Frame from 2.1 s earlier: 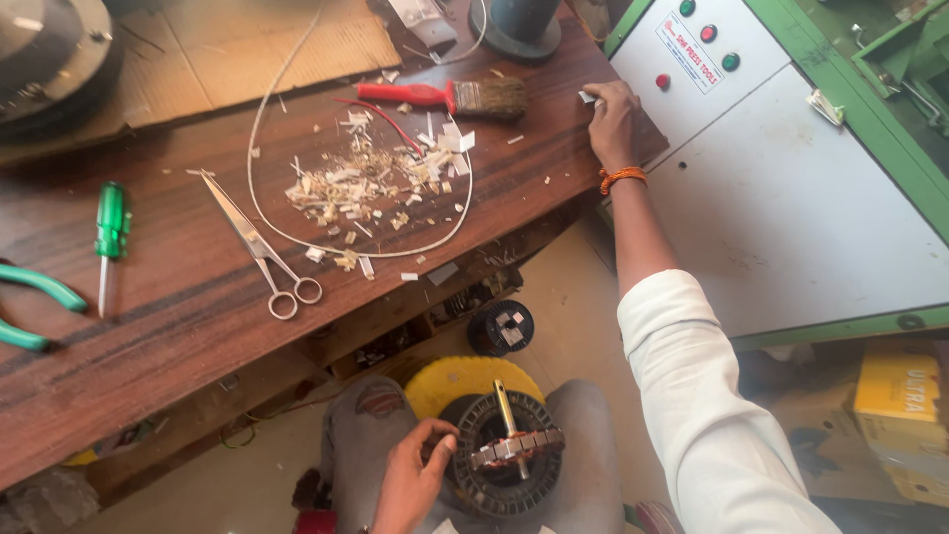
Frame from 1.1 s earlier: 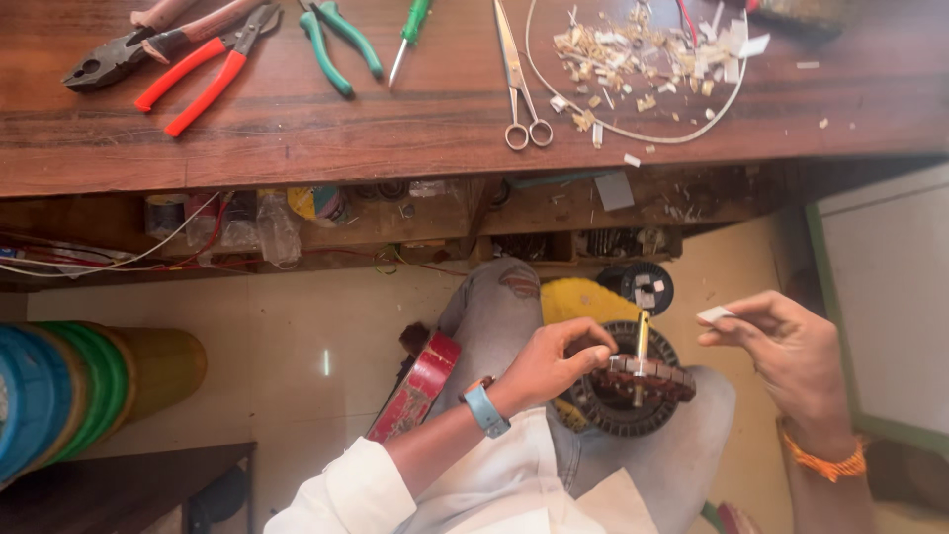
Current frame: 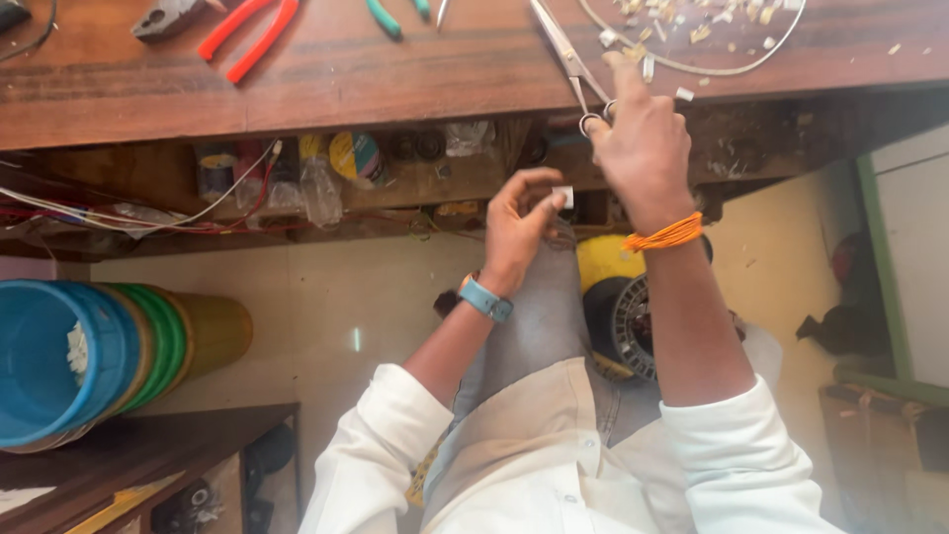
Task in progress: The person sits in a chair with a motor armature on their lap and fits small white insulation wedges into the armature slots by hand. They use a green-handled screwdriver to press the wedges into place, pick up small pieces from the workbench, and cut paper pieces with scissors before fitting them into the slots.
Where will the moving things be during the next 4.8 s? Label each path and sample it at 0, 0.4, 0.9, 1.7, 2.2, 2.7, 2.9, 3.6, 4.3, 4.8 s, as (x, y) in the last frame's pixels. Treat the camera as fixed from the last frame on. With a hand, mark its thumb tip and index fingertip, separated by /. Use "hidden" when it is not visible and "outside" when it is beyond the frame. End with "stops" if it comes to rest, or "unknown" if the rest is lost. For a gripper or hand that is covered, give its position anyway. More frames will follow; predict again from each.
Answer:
small white insulation paper piece: (564, 197) (571, 208) (612, 284) (605, 273) (627, 302) (613, 284) (604, 285) (615, 307) (620, 308) (624, 308)
steel scissors: (574, 65) (666, 211) (603, 354) (628, 347) (725, 301) (650, 330) (598, 364) (644, 356) (619, 372) (630, 366)
left hand: (562, 193)/(561, 176) (559, 201)/(565, 193) (608, 267)/(606, 274) (601, 258)/(603, 265) (625, 303)/(625, 282) (605, 279)/(609, 280) (601, 277)/(599, 286) (611, 297)/(606, 303) (616, 297)/(608, 306) (620, 298)/(612, 304)
right hand: (579, 117)/(602, 53) (621, 284)/(609, 248) (604, 428)/(574, 380) (619, 398)/(598, 381) (653, 319)/(663, 286) (612, 371)/(607, 341) (601, 434)/(580, 390) (632, 424)/(607, 385) (622, 447)/(595, 397) (638, 442)/(613, 404)

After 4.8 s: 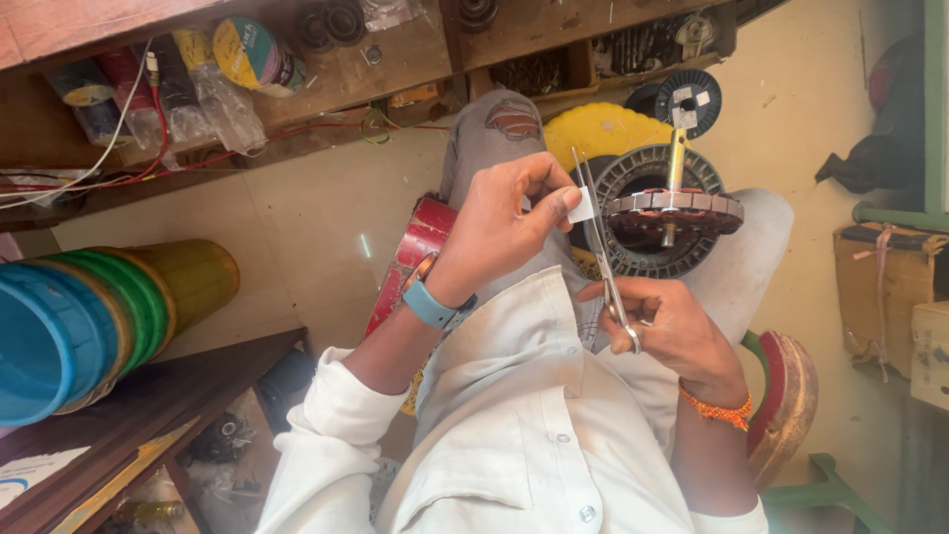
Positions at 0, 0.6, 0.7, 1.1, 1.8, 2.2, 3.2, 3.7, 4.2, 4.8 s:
small white insulation paper piece: (581, 205) (573, 196) (567, 178) (574, 171) (575, 167) (574, 174) (577, 179) (575, 183) (573, 180) (553, 143)
steel scissors: (603, 260) (601, 262) (645, 250) (651, 239) (596, 245) (588, 257) (591, 256) (589, 254) stops
left hand: (574, 193)/(568, 201) (564, 181)/(564, 191) (557, 168)/(561, 172) (560, 168)/(561, 156) (561, 166)/(572, 155) (560, 170)/(566, 165) (562, 173)/(567, 165) (563, 176)/(565, 167) (560, 175)/(561, 163) (545, 149)/(542, 139)
right hand: (608, 346)/(584, 304) (610, 330)/(595, 315) (626, 323)/(603, 296) (611, 315)/(603, 264) (574, 310)/(571, 274) (575, 327)/(564, 289) (581, 324)/(567, 295) (578, 332)/(565, 298) (580, 324)/(575, 310) (563, 319)/(559, 285)

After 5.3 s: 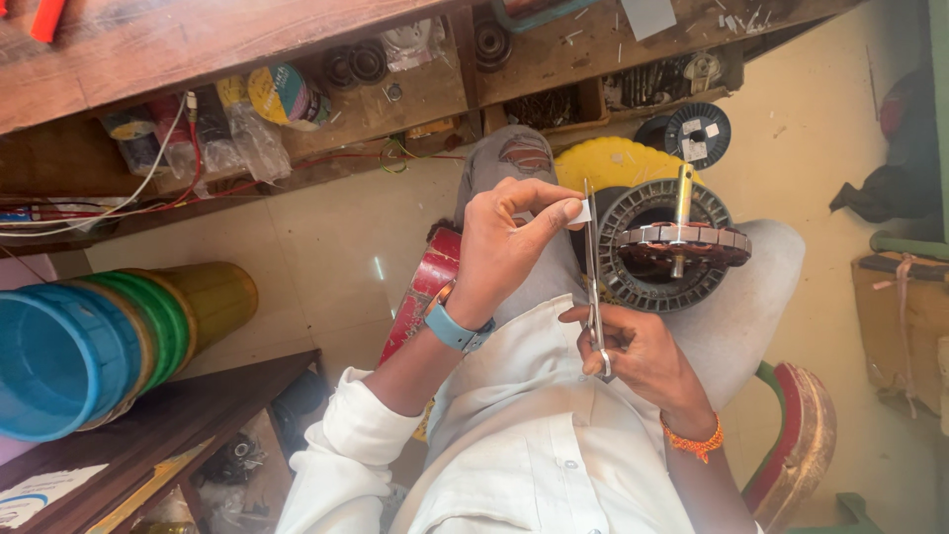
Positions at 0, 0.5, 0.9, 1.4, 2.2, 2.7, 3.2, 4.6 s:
small white insulation paper piece: (581, 212) (579, 216) (579, 200) (589, 198) (617, 209) (631, 252) hidden (720, 272)
steel scissors: (595, 288) (598, 288) (685, 299) outside outside stops
left hand: (574, 207)/(576, 201) (573, 209)/(575, 204) (569, 192)/(573, 188) (579, 196)/(575, 195) (609, 210)/(605, 201) (624, 257)/(623, 250) (664, 279)/(664, 275) (729, 292)/(725, 277)
right hand: (579, 366)/(569, 324) (588, 365)/(581, 341) (654, 358)/(643, 330) outside (626, 206)/(623, 170) (619, 225)/(627, 211) (659, 273)/(669, 265) (723, 246)/(713, 236)

